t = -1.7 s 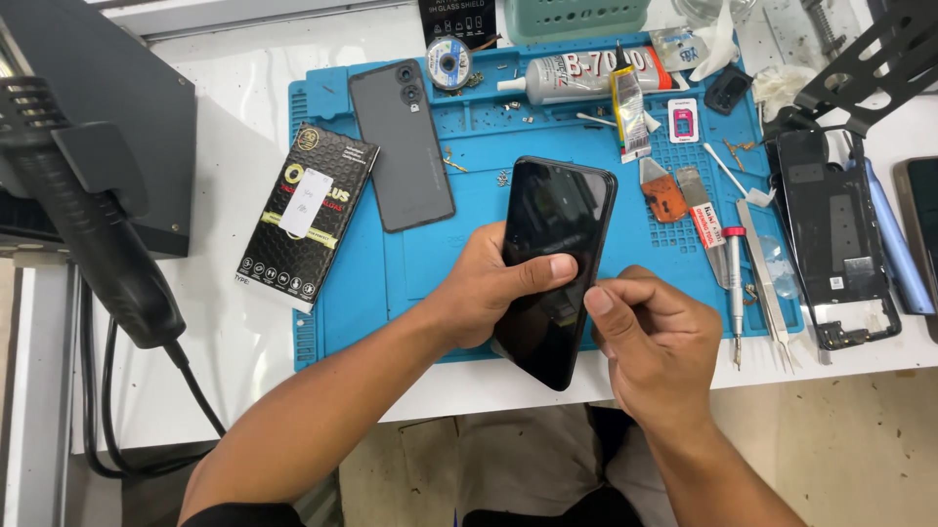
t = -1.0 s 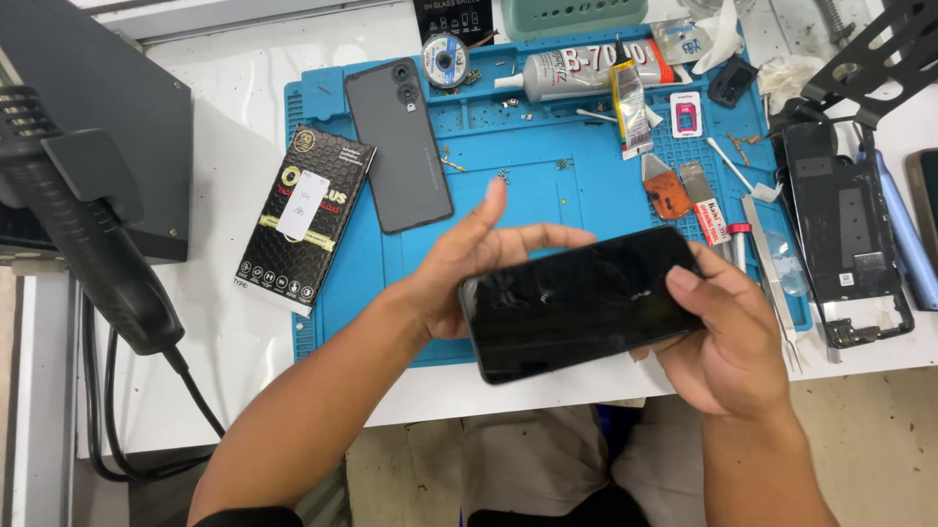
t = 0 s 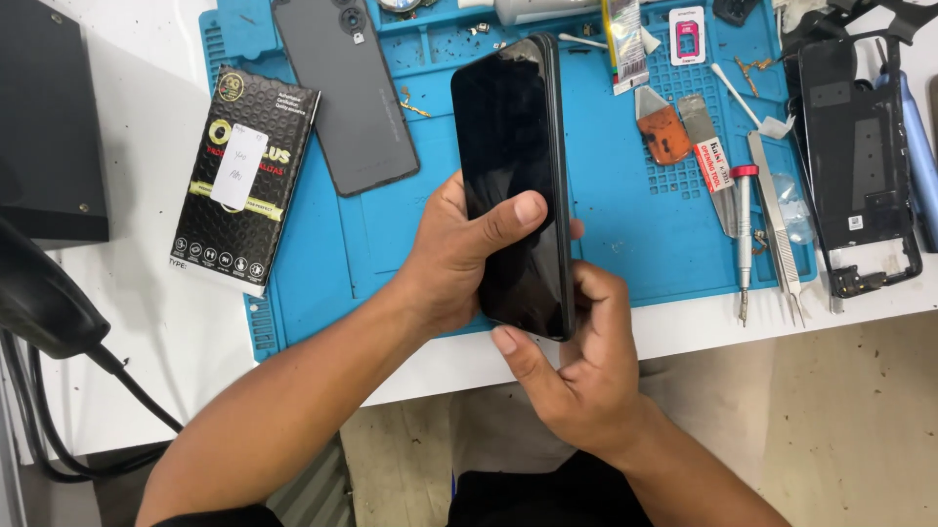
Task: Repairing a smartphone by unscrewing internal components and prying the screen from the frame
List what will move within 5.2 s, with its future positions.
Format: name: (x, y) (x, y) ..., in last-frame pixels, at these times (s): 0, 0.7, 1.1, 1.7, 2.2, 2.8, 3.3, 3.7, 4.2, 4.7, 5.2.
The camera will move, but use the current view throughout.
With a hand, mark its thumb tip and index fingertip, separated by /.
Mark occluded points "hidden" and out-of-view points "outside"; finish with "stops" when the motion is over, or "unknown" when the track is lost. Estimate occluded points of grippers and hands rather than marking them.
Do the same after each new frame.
black smartphone: (516, 190) (515, 173) (544, 167) (604, 274) (522, 237) (511, 230) (533, 246) (537, 251) (540, 256) (548, 266) (540, 261)
orange-handled pry blade: (661, 127) (661, 127) (661, 127) (661, 127) (661, 127) (678, 197) (695, 268) (690, 285) (686, 292) (696, 312) (687, 302)
left hand: (537, 201)/(539, 189) (519, 170)/(523, 166) (526, 183)/(541, 147) (603, 355)/(616, 198) (584, 303)/(548, 172) (574, 295)/(537, 167) (584, 319)/(563, 171) (586, 324)/(569, 180) (583, 332)/(573, 185) (584, 342)/(585, 196) (581, 326)/(579, 190)
right hand: (510, 338)/(558, 277) (543, 339)/(583, 258) (559, 272)/(616, 194) (655, 278)/(641, 215) (669, 177)/(673, 134) (668, 118)/(686, 119) (698, 226)/(667, 234) (687, 244)/(665, 240) (686, 253)/(665, 246) (697, 274)/(672, 266) (685, 270)/(673, 265)

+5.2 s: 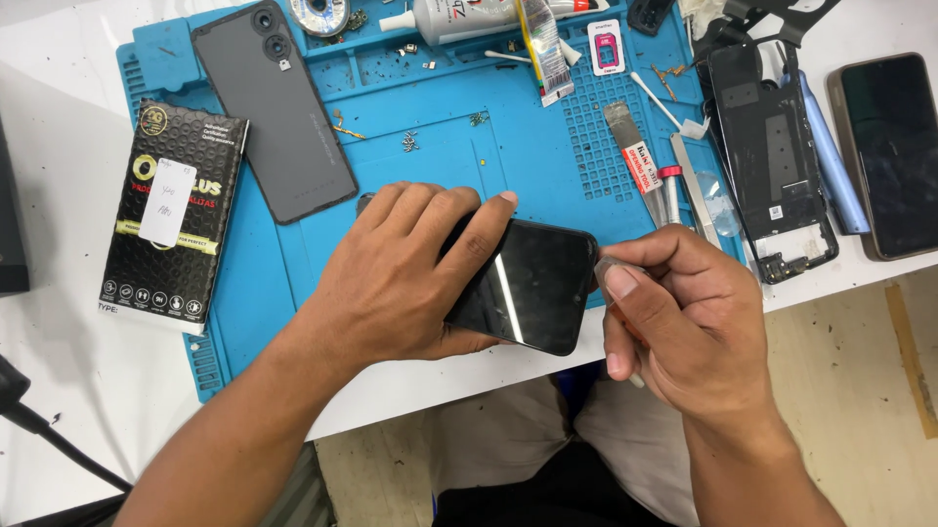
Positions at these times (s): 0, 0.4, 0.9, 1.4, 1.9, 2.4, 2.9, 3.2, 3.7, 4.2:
black smartphone: (478, 272) (469, 264) (455, 258) (455, 258) (453, 257) (450, 255) (442, 250) (440, 249) (449, 253) (456, 260)
orange-handled pry blade: (620, 300) (631, 263) (617, 247) (604, 233) (626, 193) (650, 151) (649, 133) (651, 122) (607, 119) (607, 119)
left hand: (525, 332)/(508, 200) (538, 312)/(499, 195) (521, 296)/(482, 188) (524, 306)/(479, 188) (517, 302)/(472, 190) (515, 303)/(467, 188) (511, 299)/(460, 185) (510, 295)/(458, 182) (518, 303)/(471, 184) (530, 303)/(483, 190)
right hand: (615, 270)/(604, 266) (605, 250)/(602, 246) (585, 233)/(580, 219) (583, 222)/(577, 222) (578, 228)/(568, 214) (618, 144)/(615, 158) (645, 102)/(636, 113) (655, 86)/(643, 105) (630, 103)/(631, 87) (586, 225)/(574, 223)

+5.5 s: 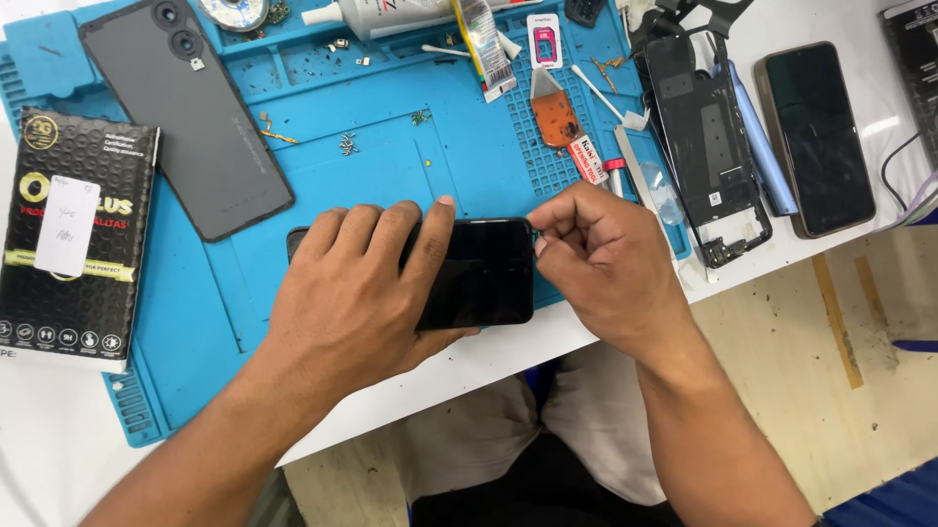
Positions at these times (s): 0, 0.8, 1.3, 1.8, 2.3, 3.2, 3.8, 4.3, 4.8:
SIM card tray: hidden hidden (541, 236) (556, 222) (487, 112) (451, 98) stops
left hand: (482, 325)/(445, 204) (488, 319)/(435, 203) (487, 321)/(438, 201) (479, 316)/(430, 194) (488, 338)/(446, 212) (476, 319)/(425, 198) (489, 323)/(436, 196) (483, 323)/(442, 199) (485, 331)/(446, 204)
right hand: (547, 243)/(532, 233) (538, 236)/(532, 227) (558, 227)/(534, 222) (586, 215)/(548, 208) (504, 116)/(498, 107) (480, 101)/(482, 116) (547, 238)/(532, 202) (541, 252)/(531, 210) (544, 243)/(529, 206)

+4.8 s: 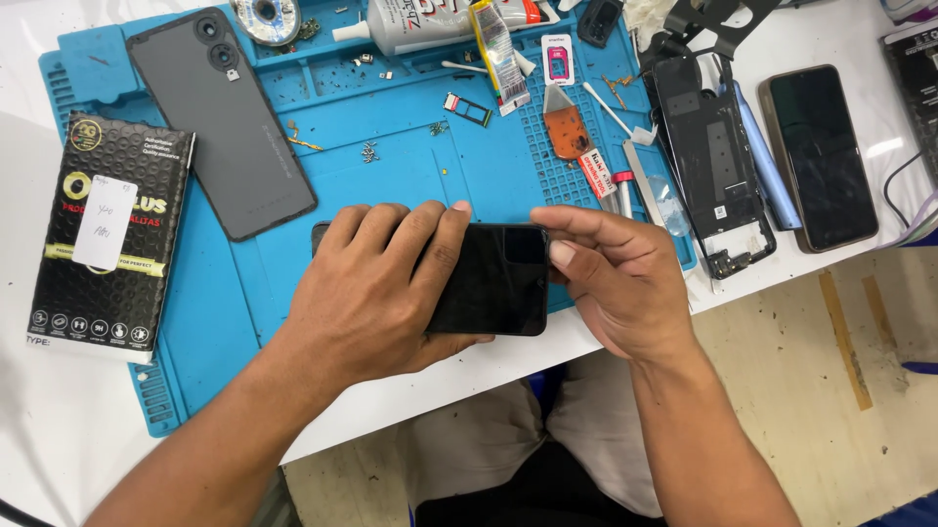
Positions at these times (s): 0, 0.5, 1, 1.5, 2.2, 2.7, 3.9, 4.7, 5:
black smartphone: (431, 278) (435, 282) (443, 294) (448, 299) (448, 307) (457, 300) (379, 189) (419, 214) (419, 218)
left hand: (497, 333)/(464, 209) (501, 342)/(469, 217) (498, 354)/(480, 229) (495, 369)/(483, 239) (484, 377)/(486, 260) (494, 369)/(489, 236) (365, 173)/(375, 166) (440, 211)/(415, 192) (435, 214)/(414, 191)
right hand: (556, 249)/(541, 214) (559, 249)/(548, 226) (562, 259)/(552, 249) (564, 275)/(549, 263) (561, 302)/(549, 290) (563, 304)/(540, 261) (474, 317)/(473, 256) (479, 308)/(465, 279) (477, 300)/(468, 273)

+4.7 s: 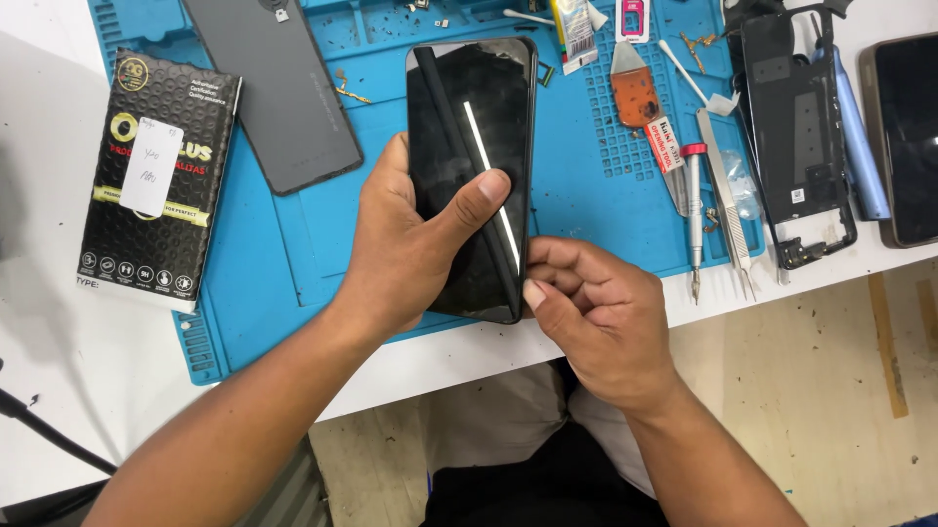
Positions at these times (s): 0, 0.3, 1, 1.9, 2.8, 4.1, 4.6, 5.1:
black smartphone: (472, 179) (473, 183) (481, 189) (501, 207) (512, 223) (491, 265) (488, 271) (485, 294)
left hand: (500, 176)/(468, 154) (496, 178)/(468, 153) (506, 189)/(483, 146) (522, 217)/(500, 167) (532, 251)/(496, 208) (501, 312)/(489, 256) (498, 320)/(468, 263) (495, 341)/(482, 279)
right hand: (528, 283)/(514, 252) (528, 276)/(518, 246) (532, 275)/(551, 201) (560, 225)/(569, 158) (595, 192)/(603, 105) (621, 253)/(616, 213) (619, 265)/(605, 199) (610, 275)/(569, 189)

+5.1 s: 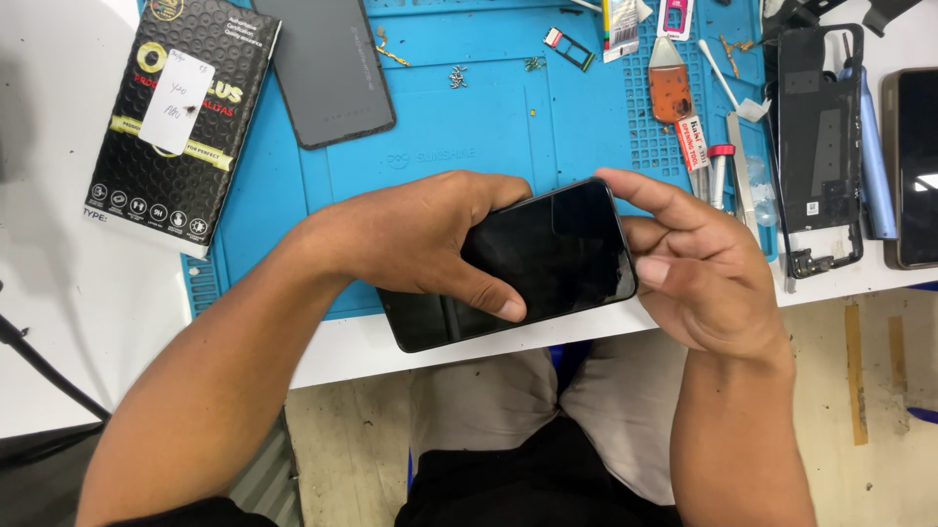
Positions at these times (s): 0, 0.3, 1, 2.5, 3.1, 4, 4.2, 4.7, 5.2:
black smartphone: (511, 268) (516, 264) (481, 114) (470, 121) (473, 125) (526, 182) (534, 197) (543, 212) (546, 224)
left hand: (520, 315)/(510, 254) (515, 221)/(523, 211) (486, 88)/(480, 78) (479, 90)/(467, 75) (498, 110)/(476, 71) (567, 185)/(537, 144) (573, 205)/(558, 151) (582, 227)/(575, 164) (591, 245)/(576, 188)
right hand: (642, 259)/(605, 173) (631, 228)/(609, 166) (530, 259)/(590, 167) (570, 237)/(579, 176) (568, 265)/(571, 223) (568, 255)/(565, 235) (581, 241)/(601, 163) (609, 218)/(631, 133) (643, 190)/(673, 108)

